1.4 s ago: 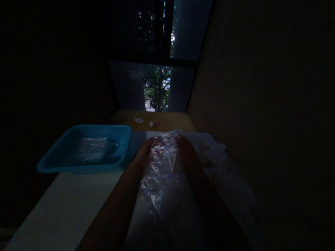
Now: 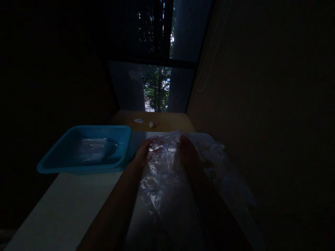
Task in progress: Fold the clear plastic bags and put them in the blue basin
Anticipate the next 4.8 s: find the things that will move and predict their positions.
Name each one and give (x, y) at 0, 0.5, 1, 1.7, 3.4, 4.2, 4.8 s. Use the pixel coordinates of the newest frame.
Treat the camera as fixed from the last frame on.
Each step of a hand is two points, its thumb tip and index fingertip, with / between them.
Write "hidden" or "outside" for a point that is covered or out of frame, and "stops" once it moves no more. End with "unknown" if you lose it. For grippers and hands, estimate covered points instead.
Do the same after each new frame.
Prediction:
left hand: (155, 140)/(158, 137) (155, 140)/(158, 137) (155, 140)/(158, 137) (155, 140)/(158, 136) (150, 141)/(150, 138) (147, 139)/(146, 131) (149, 136)/(151, 130)

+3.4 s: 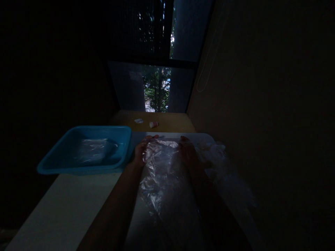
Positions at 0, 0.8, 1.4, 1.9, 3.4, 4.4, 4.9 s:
left hand: (150, 141)/(150, 138) (147, 139)/(146, 131) (149, 137)/(151, 131) (148, 138)/(149, 136) (149, 136)/(153, 134) (160, 147)/(164, 143) (159, 146)/(163, 140)

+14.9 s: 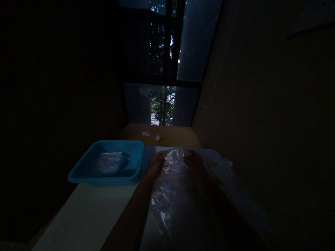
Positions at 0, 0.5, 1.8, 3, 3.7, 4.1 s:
clear plastic bag: (174, 193) (174, 189) (172, 187) stops
left hand: (168, 158)/(167, 153) (166, 156)/(166, 153) (163, 155)/(164, 153) (163, 154)/(163, 152) (164, 152)/(166, 153) (164, 152)/(166, 152)
right hand: (184, 156)/(186, 150) (185, 149)/(187, 145) (179, 154)/(182, 147) (179, 153)/(180, 159) (180, 154)/(180, 156) (180, 154)/(181, 156)

